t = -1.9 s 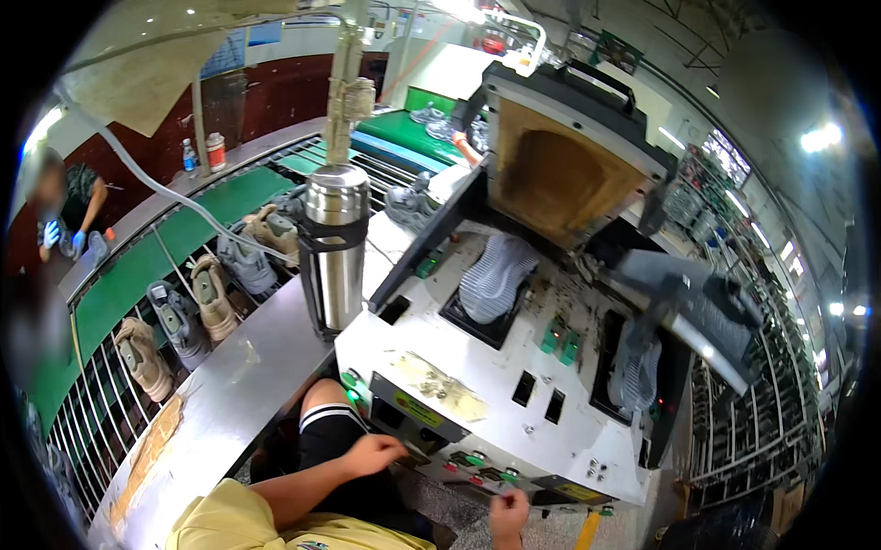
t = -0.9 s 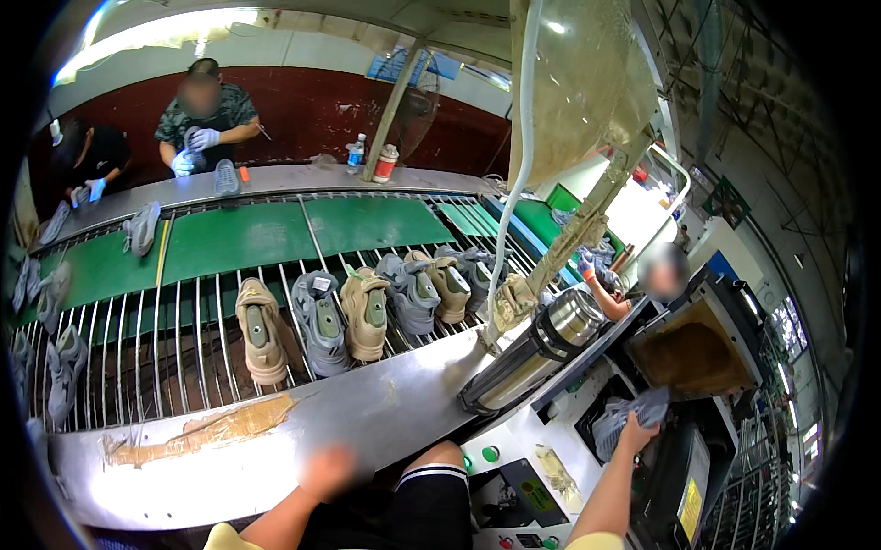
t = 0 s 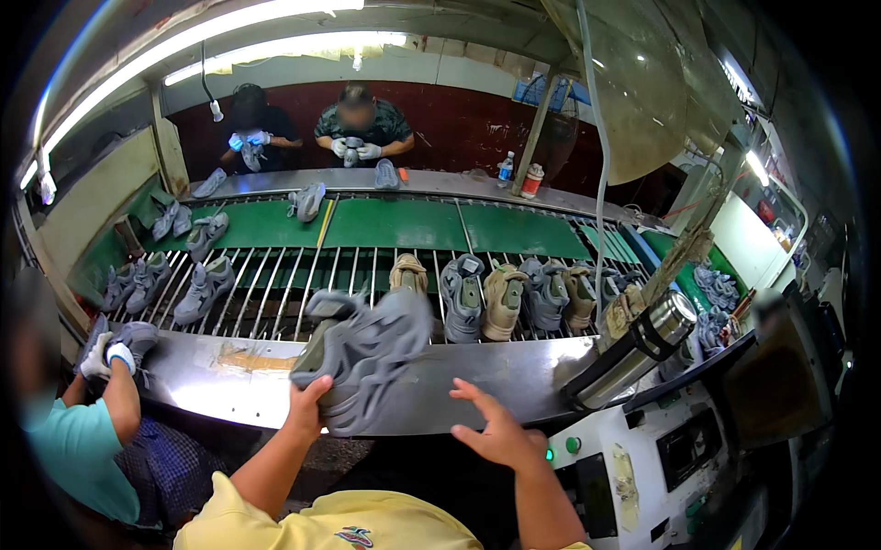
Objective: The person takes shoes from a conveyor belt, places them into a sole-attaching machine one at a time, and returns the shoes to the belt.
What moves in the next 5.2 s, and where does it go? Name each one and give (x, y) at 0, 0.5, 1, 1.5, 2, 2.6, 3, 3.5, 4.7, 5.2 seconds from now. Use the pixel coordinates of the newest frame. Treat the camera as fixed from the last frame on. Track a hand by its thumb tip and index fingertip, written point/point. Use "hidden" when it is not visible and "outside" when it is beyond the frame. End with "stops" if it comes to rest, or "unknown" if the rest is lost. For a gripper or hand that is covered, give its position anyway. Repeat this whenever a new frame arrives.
gray sneaker: (363, 360) (339, 334) (365, 294) (372, 287) (414, 288) stops
left hand: (330, 380)/(330, 360) (337, 358)/(311, 340) (359, 314)/(333, 295) (360, 319)/(338, 298) (366, 380)/(368, 385) outside (563, 466)/(557, 467) (436, 407)/(423, 411) (595, 459)/(624, 422) (589, 462)/(621, 432)
right hand: (459, 429)/(463, 382) (565, 413)/(563, 402) (561, 412)/(563, 385) (556, 412)/(556, 401) (551, 415)/(551, 407) stops

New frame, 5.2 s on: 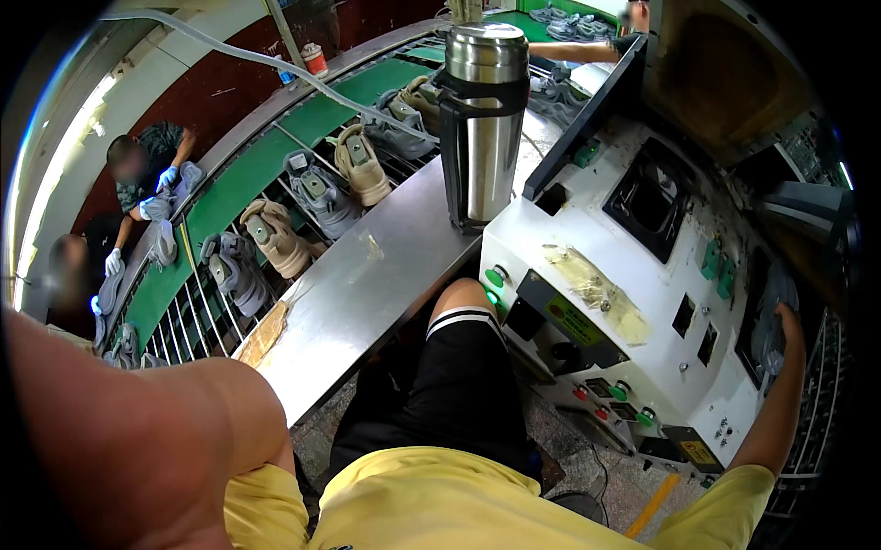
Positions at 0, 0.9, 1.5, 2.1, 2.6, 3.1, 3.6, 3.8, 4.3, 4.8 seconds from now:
gray sneaker: (775, 316) (749, 356) (234, 415) (227, 338) (222, 303) stops
gray sneaker: hidden (118, 514) (118, 514) (118, 514) (118, 514) (118, 514) (162, 334) (154, 339) (182, 456) (537, 415)
left hand: (222, 486)/(116, 460) (452, 414)/(447, 370) (244, 449)/(245, 445) (225, 345)/(210, 345) (235, 313)/(213, 316) (226, 351)/(205, 350) (205, 335)/(199, 316) (202, 357)/(189, 326) (193, 464)/(209, 428) (451, 353)/(455, 357)
right hand: (779, 305)/(778, 311) (726, 390)/(740, 374) (320, 439)/(295, 420) (500, 369)/(497, 360) (486, 360)/(487, 358) (484, 366)/(486, 362) (481, 376)/(485, 374) (478, 376)/(481, 375) (458, 383)/(456, 376) (609, 340)/(540, 289)

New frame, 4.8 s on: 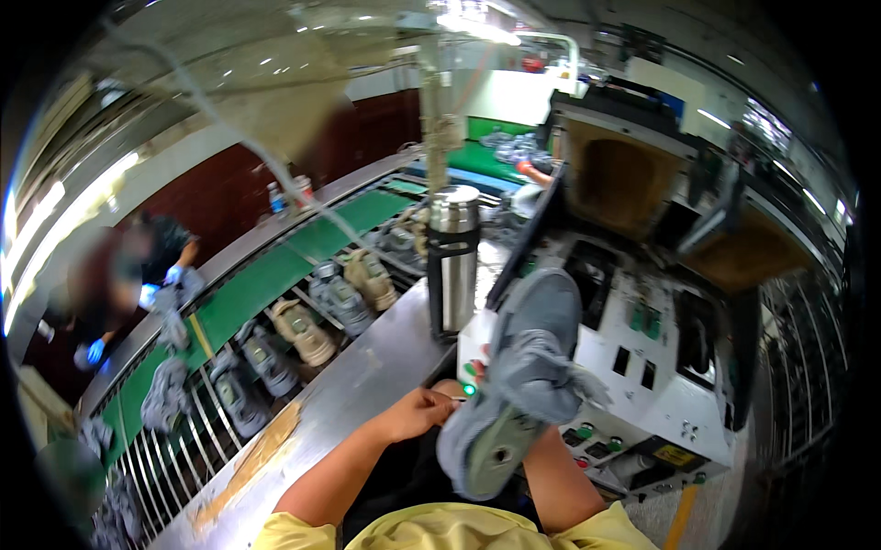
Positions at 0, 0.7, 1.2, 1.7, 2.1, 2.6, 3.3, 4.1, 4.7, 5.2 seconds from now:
gray sneaker: (516, 382) (731, 336) (701, 327) (707, 330) (707, 330) hidden hidden hidden hidden hidden
gray sneaker: (165, 395) (165, 395) (165, 395) (165, 395) (165, 395) (165, 395) (189, 390) (337, 428) (508, 362) (615, 261)
left hand: (453, 409)/(455, 416) (353, 426)/(348, 418) (352, 443)/(345, 431) (592, 478)/(587, 482) (603, 432)/(594, 447) (377, 464)/(374, 456) (218, 391)/(218, 403) (236, 423)/(261, 429) (398, 392)/(399, 401) (344, 449)/(345, 457)
right hand: (558, 375)/(507, 355) (748, 337)/(770, 313) (698, 313)/(712, 304) (710, 480)/(705, 480) (633, 494)/(626, 498) (505, 422)/(511, 428) (487, 442)/(497, 442) (366, 448)/(376, 387) (548, 407)/(520, 368) (635, 251)/(646, 242)

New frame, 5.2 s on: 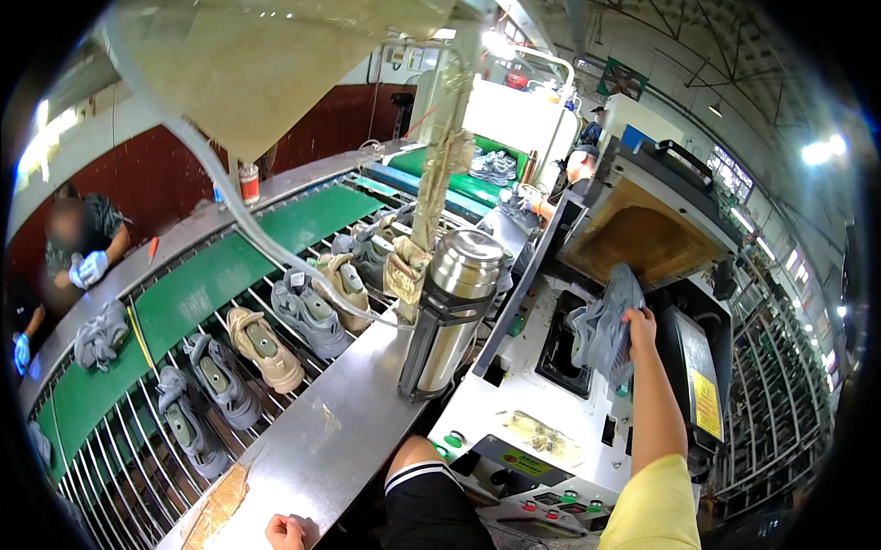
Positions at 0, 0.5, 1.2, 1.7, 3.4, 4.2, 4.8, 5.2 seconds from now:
gray sneaker: (608, 327) (582, 335) stops
gray sneaker: (102, 335) (102, 335) (102, 335) (102, 335) outside (358, 496) (360, 498) (352, 490)
left hand: (292, 517)/(295, 526) (308, 515)/(309, 515) (393, 472)/(408, 469) (179, 499)/(184, 496) unknown
right hand: (627, 316)/(635, 304) (577, 328)/(600, 323) (566, 527)/(569, 520) (377, 519)/(376, 518) outside (411, 463)/(403, 456) (407, 504)/(412, 484) (527, 494)/(528, 494)

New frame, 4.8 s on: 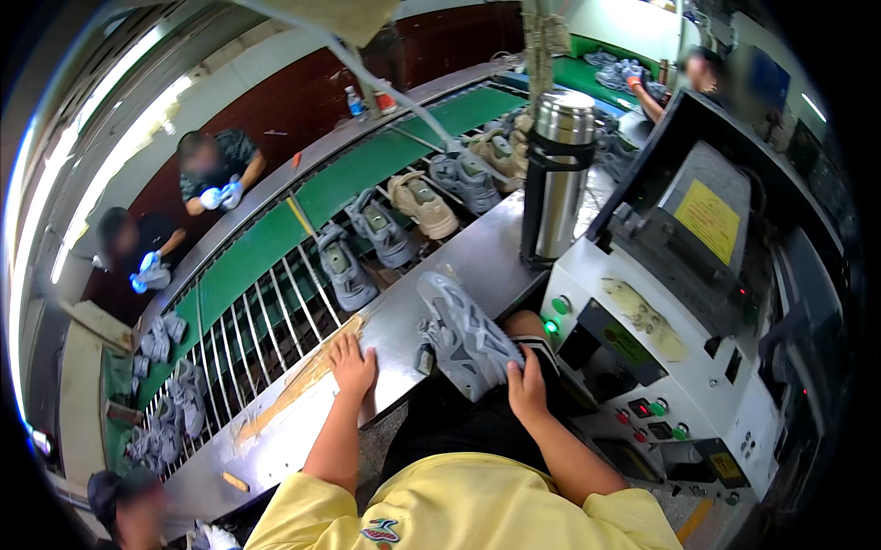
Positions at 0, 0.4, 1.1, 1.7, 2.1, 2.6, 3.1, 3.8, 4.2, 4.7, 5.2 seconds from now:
gray sneaker: hidden (802, 332) (792, 330) (745, 392) (361, 323) (311, 291) (324, 279) stops
gray sneaker: (465, 337) (463, 341) (456, 335) (437, 332) (437, 332) (453, 339) (535, 357) (817, 348) (791, 338) stops
left hand: (370, 351)/(349, 335) (407, 326)/(390, 303) (454, 301)/(440, 266) (535, 402)/(540, 344) (337, 354)/(343, 324) (312, 290)/(293, 286) outside outside (544, 425)/(535, 429) (628, 459)/(623, 457) (625, 437)/(615, 441)
right hand: (511, 364)/(521, 346) (623, 374)/(623, 373) (794, 328)/(815, 323) (736, 425)/(755, 407) (503, 351)/(519, 297) (475, 338)/(482, 313) (548, 408)/(598, 340) (829, 335)/(843, 328) (795, 320)/(805, 317) (769, 458)/(770, 455) (645, 494)/(646, 495)

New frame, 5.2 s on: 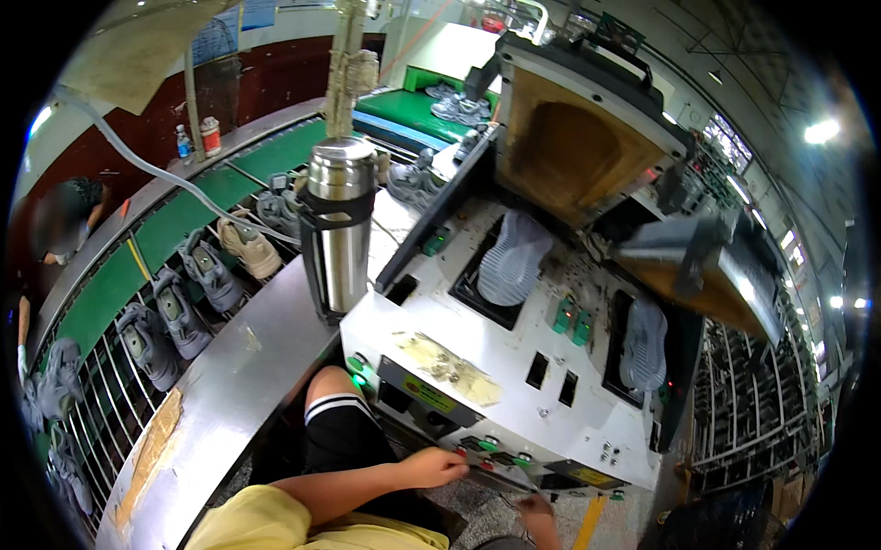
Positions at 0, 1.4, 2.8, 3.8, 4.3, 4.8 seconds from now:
gray sneaker: (513, 257) (462, 299) (136, 376) stops
gray sneaker: (59, 378) (59, 378) (59, 378) hidden hidden (297, 428)
left hand: (464, 471)/(457, 474) (266, 458)/(267, 455) (112, 430)/(95, 416) (96, 467)/(77, 455) outside/(132, 535) (179, 453)/(189, 441)
right hand: (520, 508)/(521, 508) (489, 336)/(514, 305) (372, 447)/(370, 444) (352, 451)/(352, 447) (322, 458)/(317, 451) (253, 460)/(223, 418)

